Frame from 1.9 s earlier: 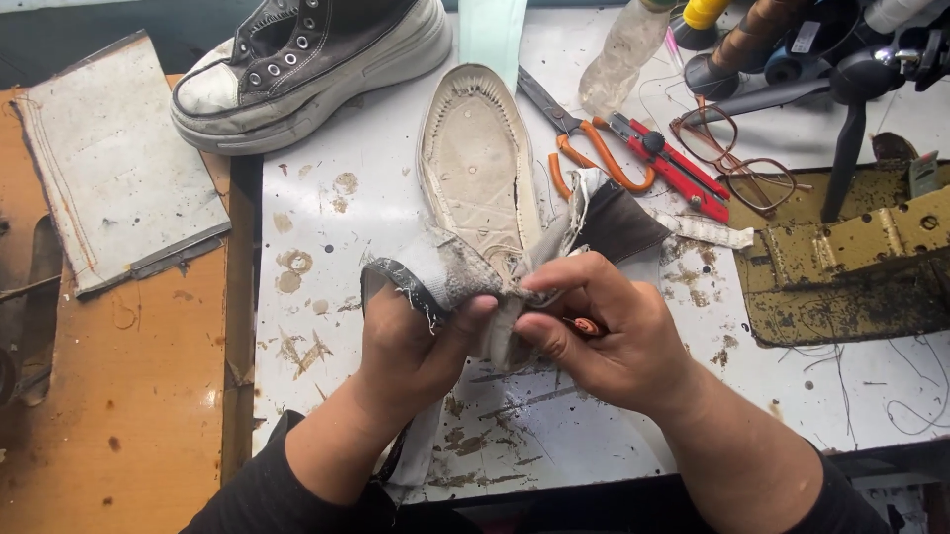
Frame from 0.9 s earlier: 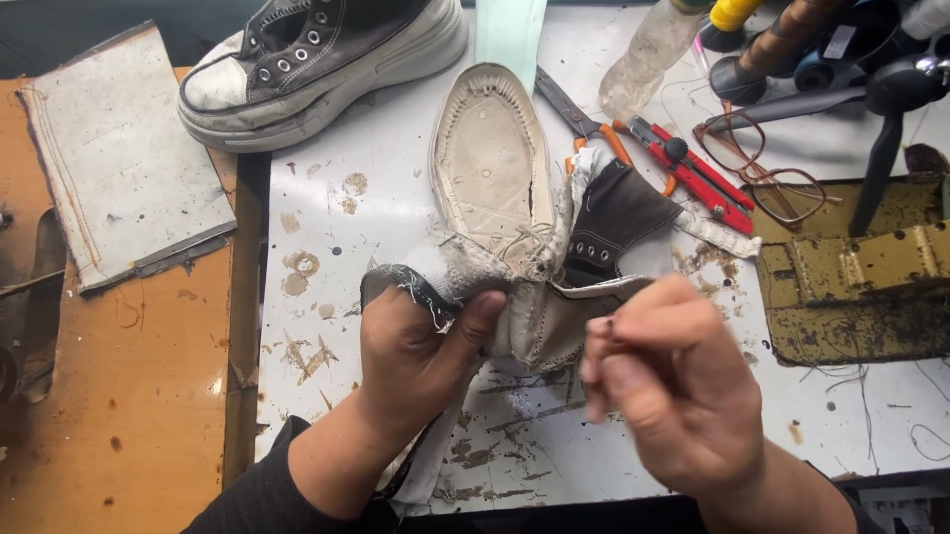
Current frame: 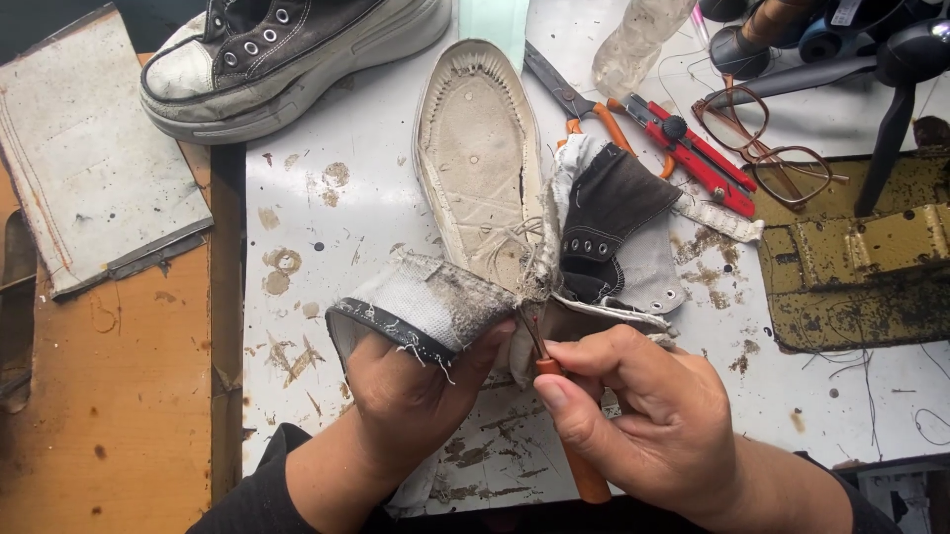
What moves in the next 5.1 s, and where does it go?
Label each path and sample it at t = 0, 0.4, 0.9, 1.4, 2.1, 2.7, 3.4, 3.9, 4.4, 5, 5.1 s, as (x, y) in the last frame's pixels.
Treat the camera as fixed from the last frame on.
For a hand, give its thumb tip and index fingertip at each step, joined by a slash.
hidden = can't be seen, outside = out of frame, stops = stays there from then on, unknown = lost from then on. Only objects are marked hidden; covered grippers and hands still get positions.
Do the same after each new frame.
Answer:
black and grey canvas shoe upper: (527, 289) (531, 289) (541, 291) (530, 302) (525, 314) (519, 286) (526, 284) (528, 278) (521, 267) (514, 263) (514, 253)
orange-handled seam ripper: (564, 408) (571, 383) (686, 236) (655, 281) (614, 340) (564, 387) (556, 375) hidden hidden hidden hidden
left hand: (498, 325)/(478, 306) (519, 328)/(503, 309) (517, 305)/(514, 289) (513, 325)/(504, 296) (504, 331)/(521, 342) (468, 329)/(468, 287) (511, 330)/(473, 308) (519, 332)/(497, 326) (507, 306)/(477, 326) (478, 277)/(469, 262) (468, 268)/(471, 265)
right hand: (551, 389)/(558, 354) (558, 353)/(562, 336) (664, 261)/(697, 244) (547, 338)/(550, 315) (561, 333)/(562, 340) (559, 415)/(570, 344) (549, 397)/(552, 331) (542, 373)/(546, 321) (523, 343)/(530, 300) (503, 334)/(516, 304) (500, 336)/(515, 304)

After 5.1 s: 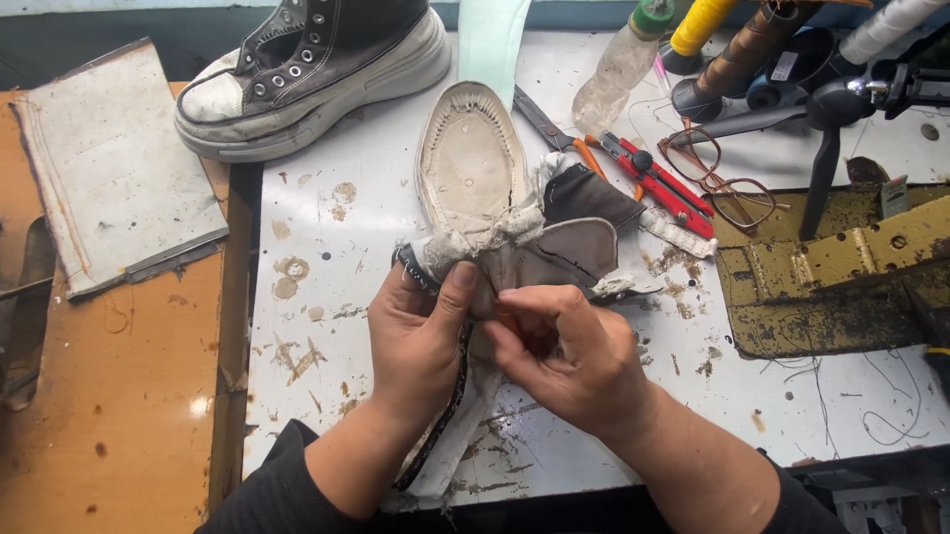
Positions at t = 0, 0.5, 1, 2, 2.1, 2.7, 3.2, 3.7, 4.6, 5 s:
black and grey canvas shoe upper: (505, 252) (512, 251) (483, 250) (473, 248) (478, 251) (465, 255) (502, 178) (412, 22) (472, 237) (462, 232)
orange-handled seam ripper: hidden (514, 330) (543, 322) (633, 189) (649, 196) (671, 198) (688, 199) (676, 191) (640, 230) (649, 224)
left hand: (466, 263)/(468, 263) (466, 280)/(466, 249) (403, 246)/(405, 212) (313, 191)/(349, 173) (373, 218)/(368, 195) (391, 240)/(395, 186) (493, 164)/(533, 61) unknown
right hand: (492, 323)/(506, 293) (504, 345)/(509, 295) (517, 345)/(521, 308) (588, 190)/(579, 199) (600, 190)/(585, 201) (607, 240)/(594, 219) (653, 187)/(638, 180) (655, 179)/(636, 176) (594, 201)/(593, 184) (483, 168)/(481, 103)

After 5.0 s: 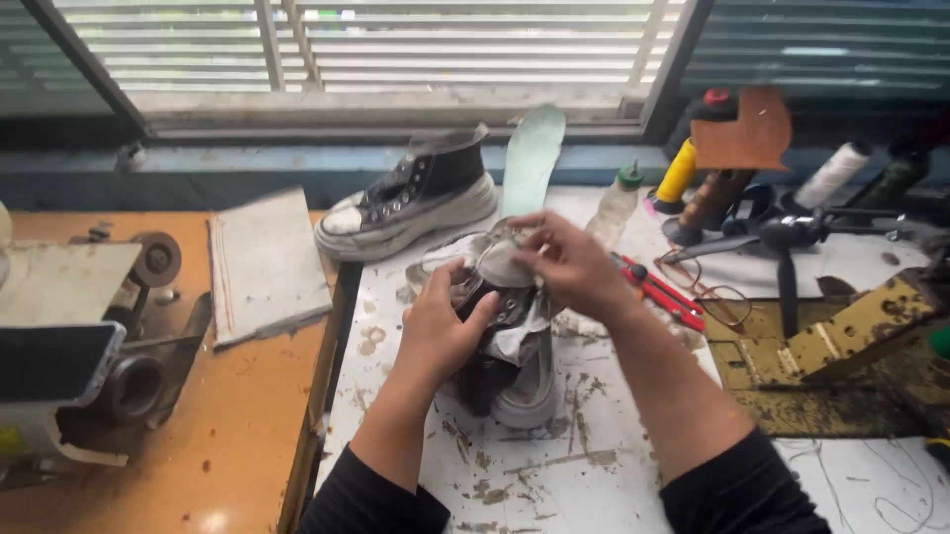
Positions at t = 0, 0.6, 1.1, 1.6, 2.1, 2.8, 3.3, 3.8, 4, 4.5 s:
black and grey canvas shoe upper: (497, 297) (517, 298) (500, 303) (487, 291) stops
orange-handled seam ripper: (614, 283) (608, 256) hidden hidden hidden hidden (492, 327) (516, 311) hidden hidden
left hand: (496, 291)/(464, 256) (492, 323)/(452, 258) (480, 326)/(446, 295) (456, 321)/(426, 297) (455, 329)/(431, 306) (451, 328)/(429, 307) (457, 331)/(435, 304) (450, 320)/(430, 295) (457, 325)/(435, 303) (463, 336)/(438, 315)
right hand: (513, 253)/(513, 217) (564, 261)/(551, 252) (576, 286)/(563, 231) (494, 339)/(473, 308) (503, 345)/(479, 312) (499, 337)/(476, 306) (495, 342)/(499, 318) (521, 322)/(510, 285) (499, 337)/(482, 302) (508, 343)/(486, 306)

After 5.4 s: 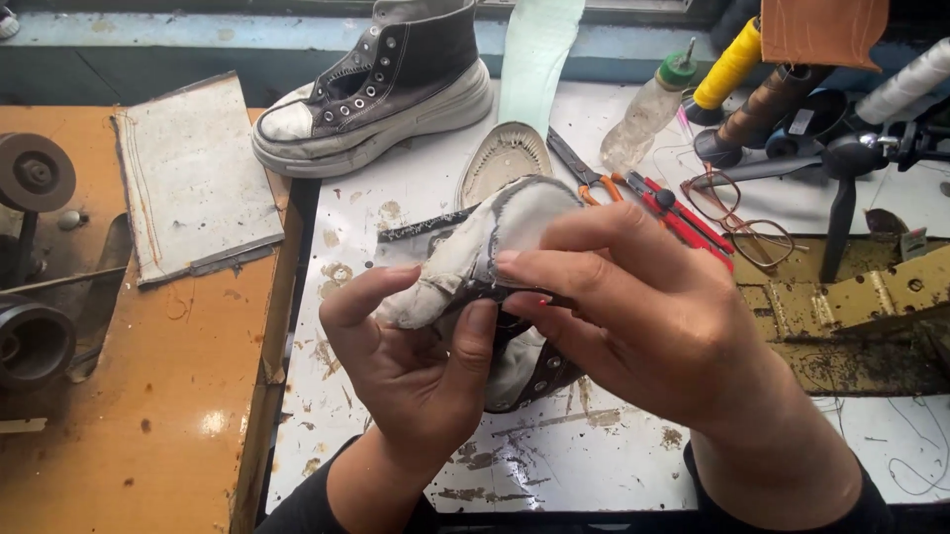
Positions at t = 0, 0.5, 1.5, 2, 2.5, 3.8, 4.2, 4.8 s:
black and grey canvas shoe upper: (490, 274) (490, 281) (470, 262) (468, 261) (467, 268) (501, 242) (486, 246) (531, 277)
orange-handled seam ripper: (557, 303) (550, 313) (535, 342) hidden hidden (480, 290) (496, 299) (634, 242)
left hand: (474, 314)/(405, 281) (499, 315)/(422, 288) (450, 330)/(401, 343) (446, 327)/(394, 347) (464, 347)/(430, 363) (438, 273)/(441, 272) (440, 283)/(438, 278) (498, 315)/(500, 309)
right hand: (518, 302)/(507, 262) (546, 295)/(528, 271) (498, 356)/(474, 320) (500, 356)/(471, 318) (503, 368)/(476, 323) (491, 305)/(489, 287) (493, 313)/(508, 298) (640, 216)/(663, 207)

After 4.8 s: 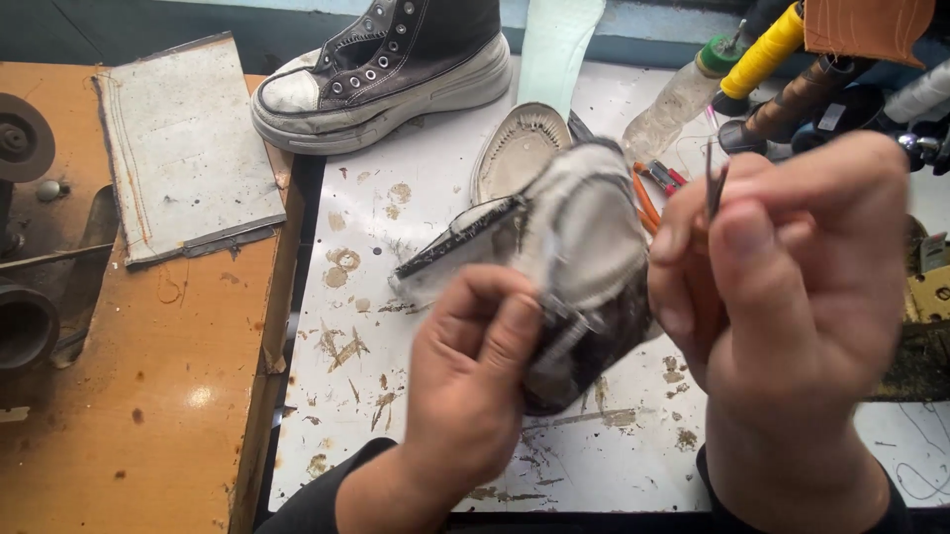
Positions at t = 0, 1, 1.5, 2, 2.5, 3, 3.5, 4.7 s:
black and grey canvas shoe upper: (572, 274) (482, 244) (479, 247) (477, 254) (486, 258) (613, 340) (486, 258) (480, 262)
orange-handled seam ripper: (710, 245) hidden hidden (533, 344) (548, 326) (882, 173) hidden hidden
left hand: (534, 314)/(535, 308) (467, 330)/(433, 335) (481, 351)/(433, 355) (486, 351)/(437, 358) (487, 318)/(453, 314) (595, 371)/(568, 343) (433, 304)/(408, 307) (436, 319)/(388, 333)
right hand: (722, 216)/(747, 207) (552, 368)/(529, 336) (560, 370)/(533, 345) (543, 374)/(552, 347) (571, 308)/(558, 308) outside/(925, 93) (549, 360)/(528, 321) (540, 380)/(513, 344)

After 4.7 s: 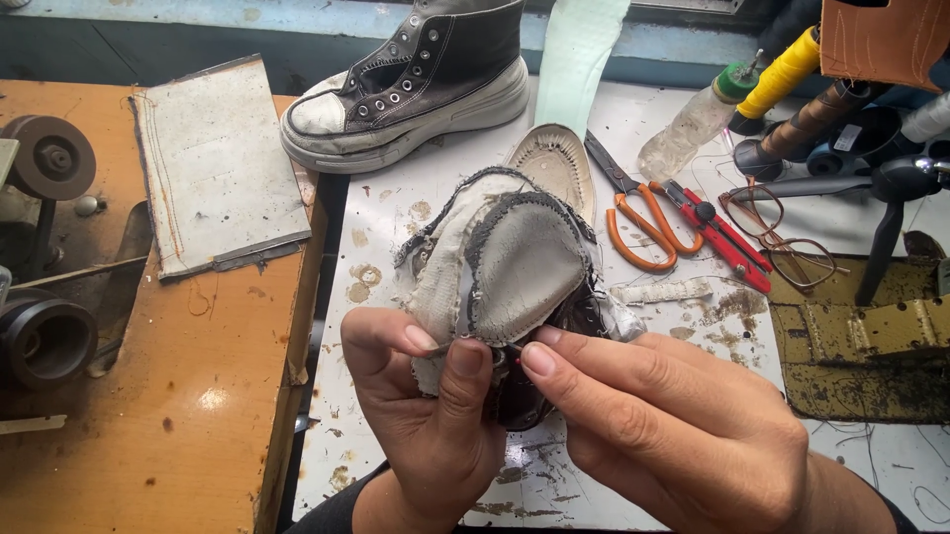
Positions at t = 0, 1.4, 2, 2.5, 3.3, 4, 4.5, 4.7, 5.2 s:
black and grey canvas shoe upper: (508, 289) (501, 289) (503, 290) (515, 300) (521, 304) (511, 299) (520, 312) stops
orange-handled seam ripper: hidden hidden (538, 368) hidden hidden hidden hidden (563, 394) hidden
left hand: (466, 344)/(419, 355) (478, 352)/(422, 373) (464, 358)/(409, 381) (471, 357)/(420, 378) (487, 360)/(431, 385) (472, 375)/(401, 398) (487, 387)/(415, 404) (506, 392)/(434, 410) (494, 379)/(441, 378)
right hand: (564, 403)/(539, 368) (672, 349)/(647, 332) (575, 415)/(552, 376) (571, 428)/(550, 395) (819, 323)/(798, 287) (583, 424)/(561, 390) (580, 425)/(565, 399) (580, 407)/(591, 388) (672, 357)/(690, 331)

